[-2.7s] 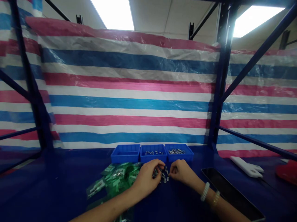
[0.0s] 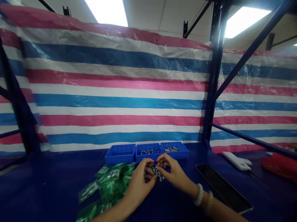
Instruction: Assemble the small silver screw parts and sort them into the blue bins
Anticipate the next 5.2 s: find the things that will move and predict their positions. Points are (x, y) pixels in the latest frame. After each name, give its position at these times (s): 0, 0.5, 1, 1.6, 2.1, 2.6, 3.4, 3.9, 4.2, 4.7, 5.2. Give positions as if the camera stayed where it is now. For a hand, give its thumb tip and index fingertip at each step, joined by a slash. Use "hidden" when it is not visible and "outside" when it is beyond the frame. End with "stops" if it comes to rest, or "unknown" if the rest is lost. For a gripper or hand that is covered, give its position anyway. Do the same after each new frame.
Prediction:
small silver screw: hidden hidden (170, 178) (157, 169) (157, 169) (153, 148) hidden hidden hidden hidden hidden
small silver screw: hidden hidden hidden hidden hidden hidden (157, 171) (155, 166) hidden hidden hidden
left hand: (155, 176)/(156, 164) (154, 164)/(155, 162) (149, 161)/(148, 144) (154, 179)/(156, 166) (157, 170)/(157, 170) (152, 150)/(155, 149) (153, 181)/(158, 173) (154, 167)/(156, 164) (148, 150)/(154, 141) (147, 176)/(159, 168) (144, 175)/(154, 165)
right hand: (159, 168)/(157, 163) (160, 162)/(158, 159) (172, 182)/(171, 179) (159, 171)/(156, 171) (157, 168)/(157, 181) (159, 168)/(155, 166) (159, 172)/(160, 174) (159, 166)/(159, 178) (162, 181)/(159, 179) (160, 179)/(158, 180) (158, 195)/(148, 194)

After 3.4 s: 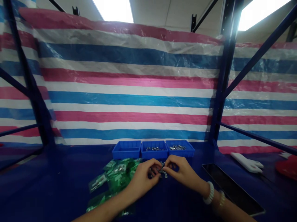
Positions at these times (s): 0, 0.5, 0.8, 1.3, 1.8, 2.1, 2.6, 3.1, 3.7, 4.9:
small silver screw: (162, 168) (161, 162) hidden hidden hidden hidden hidden hidden hidden hidden
small silver screw: hidden hidden hidden (160, 187) (162, 187) (162, 180) (162, 169) (159, 155) hidden hidden
left hand: (158, 176)/(163, 170) (160, 163)/(162, 161) (154, 146)/(160, 138) (153, 172)/(164, 165) (149, 171)/(160, 162) (150, 170)/(160, 163) (165, 176)/(165, 169) (159, 157)/(163, 153) (149, 164)/(159, 155) (155, 147)/(161, 145)
right hand: (164, 168)/(165, 170) (164, 163)/(165, 174) (167, 178)/(164, 176) (165, 175)/(163, 176) (163, 190)/(153, 189) (164, 180)/(158, 184) (162, 168)/(164, 170) (167, 159)/(166, 167) (164, 171)/(161, 172) (164, 171)/(160, 169)

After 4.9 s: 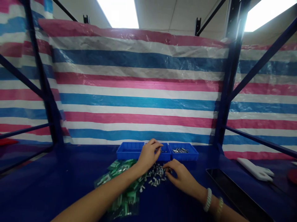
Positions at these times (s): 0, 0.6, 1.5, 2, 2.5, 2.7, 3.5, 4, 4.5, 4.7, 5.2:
small silver screw: hidden hidden (165, 173) (164, 172) (163, 165) (160, 147) hidden hidden hidden hidden hidden
small silver screw: hidden hidden hidden hidden hidden hidden hidden hidden (170, 170) (170, 171) (166, 166)
left hand: (159, 148)/(164, 147) (154, 167)/(161, 161) (164, 177)/(165, 176) (163, 176)/(165, 172) (162, 166)/(164, 165) (157, 150)/(162, 147) (163, 174)/(166, 170) (166, 171)/(165, 170) (157, 148)/(160, 144) (156, 157)/(162, 152) (160, 172)/(164, 167)
right hand: (167, 173)/(163, 171) (168, 180)/(163, 177) (164, 176)/(166, 172) (166, 171)/(165, 171) (164, 173)/(161, 175) (168, 169)/(164, 169) (167, 171)/(165, 169) (164, 167)/(166, 176) (172, 166)/(169, 165) (171, 171)/(172, 170) (168, 166)/(164, 166)

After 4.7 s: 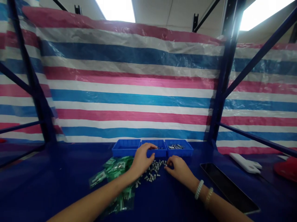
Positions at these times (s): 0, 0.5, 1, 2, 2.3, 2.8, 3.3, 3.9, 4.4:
small silver screw: (165, 167) (161, 162) (161, 165) hidden hidden hidden hidden hidden hidden
small silver screw: hidden hidden hidden hidden (160, 166) (160, 164) (156, 140) hidden hidden
left hand: (152, 154)/(157, 149) (156, 169)/(159, 163) (162, 169)/(160, 167) (153, 166)/(160, 158) (154, 172)/(161, 165) (159, 166)/(161, 166) (156, 142)/(159, 140) (153, 167)/(159, 160) (162, 169)/(161, 163)
right hand: (167, 167)/(167, 166) (163, 162)/(159, 162) (161, 164)/(163, 167) (161, 175)/(159, 175) (163, 167)/(161, 165) (161, 163)/(162, 172) (169, 158)/(163, 157) (166, 165)/(163, 165) (164, 160)/(163, 166)

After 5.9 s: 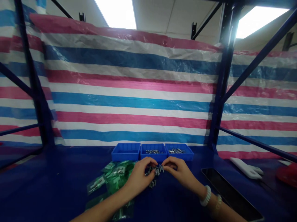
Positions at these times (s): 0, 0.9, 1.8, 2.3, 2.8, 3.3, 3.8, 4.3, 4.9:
small silver screw: (162, 166) (153, 155) hidden hidden hidden hidden hidden hidden hidden
left hand: (153, 170)/(158, 166) (154, 155)/(156, 154) (160, 173)/(164, 167) (163, 172)/(163, 171) (163, 170)/(161, 170) (162, 170)/(164, 168) (156, 155)/(161, 148) (153, 166)/(159, 163) (160, 172)/(159, 168)
right hand: (163, 166)/(162, 167) (164, 162)/(162, 168) (163, 166)/(163, 167) (163, 167)/(163, 169) (165, 168)/(161, 168) (161, 168)/(161, 175) (166, 174)/(158, 170) (166, 171)/(160, 168) (163, 167)/(159, 167)

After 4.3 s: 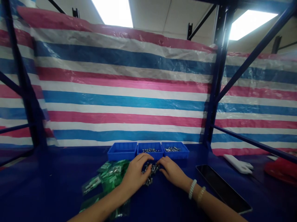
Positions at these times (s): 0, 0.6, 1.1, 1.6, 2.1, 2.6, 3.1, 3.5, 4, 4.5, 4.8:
small silver screw: hidden (157, 167) (156, 173) (156, 170) (151, 144) hidden hidden hidden hidden hidden hidden
small silver screw: hidden hidden hidden hidden hidden hidden hidden (155, 174) (155, 168) hidden hidden
left hand: (149, 165)/(155, 162) (156, 170)/(155, 167) (157, 169)/(155, 170) (158, 174)/(156, 170) (149, 147)/(154, 143) (147, 167)/(152, 161) (148, 178)/(155, 169) (157, 182)/(156, 172) (155, 170)/(155, 168) (148, 153)/(155, 146) (147, 163)/(153, 156)
right hand: (162, 170)/(156, 167) (159, 166)/(154, 166) (158, 173)/(154, 173) (158, 170)/(157, 173) (165, 172)/(155, 166) (160, 175)/(159, 173) (163, 163)/(159, 165) (156, 174)/(155, 174) (157, 166)/(158, 176) (160, 173)/(153, 170) (161, 172)/(156, 170)

